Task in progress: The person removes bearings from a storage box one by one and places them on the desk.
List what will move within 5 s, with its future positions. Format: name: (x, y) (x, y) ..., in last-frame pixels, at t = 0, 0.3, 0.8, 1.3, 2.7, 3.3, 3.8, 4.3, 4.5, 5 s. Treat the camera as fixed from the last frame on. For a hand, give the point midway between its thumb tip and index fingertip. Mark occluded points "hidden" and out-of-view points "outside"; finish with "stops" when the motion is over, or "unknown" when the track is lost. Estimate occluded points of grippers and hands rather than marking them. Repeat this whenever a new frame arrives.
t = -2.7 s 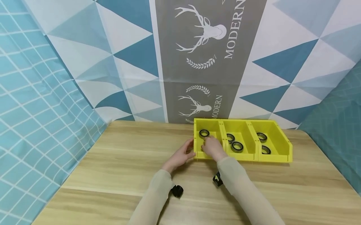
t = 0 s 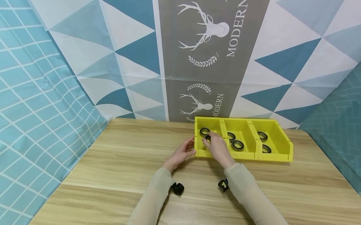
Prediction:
black and silver ring bearing: (208, 139) (209, 139) (209, 144) (208, 150) (200, 168) (198, 171) (198, 175) stops
right hand: (202, 137) (202, 138) (201, 142) (200, 149) (193, 169) (191, 172) (191, 177) (192, 179) stops

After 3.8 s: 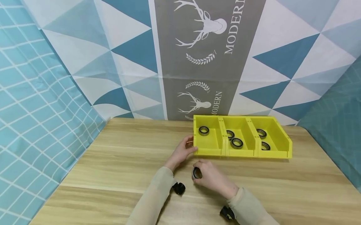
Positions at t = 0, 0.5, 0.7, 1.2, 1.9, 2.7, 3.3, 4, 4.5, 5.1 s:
right hand: (191, 176) (192, 178) (192, 179) (192, 180) (191, 179) (190, 171) (196, 154) (199, 135) (201, 132) (201, 131)

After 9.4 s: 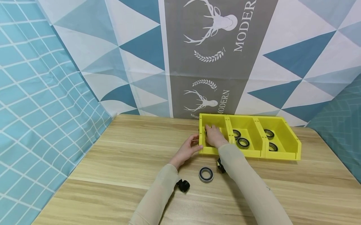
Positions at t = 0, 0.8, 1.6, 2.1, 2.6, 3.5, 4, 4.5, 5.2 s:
black and silver ring bearing: (206, 132) (208, 132) (209, 131) (209, 131) (209, 132) (210, 135) (210, 139) (212, 142) (215, 146)
right hand: (203, 131) (204, 133) (204, 133) (203, 132) (200, 132) (201, 135) (201, 140) (203, 143) (206, 148)

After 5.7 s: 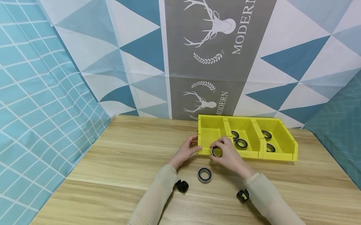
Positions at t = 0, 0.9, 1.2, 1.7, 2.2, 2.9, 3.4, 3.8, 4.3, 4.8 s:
black and silver ring bearing: (217, 152) (218, 162) (219, 165) (218, 168) (219, 169) stops
right hand: (208, 154) (210, 165) (210, 168) (210, 172) (211, 173) (211, 174) (211, 175) (211, 169) (224, 153) (235, 143)

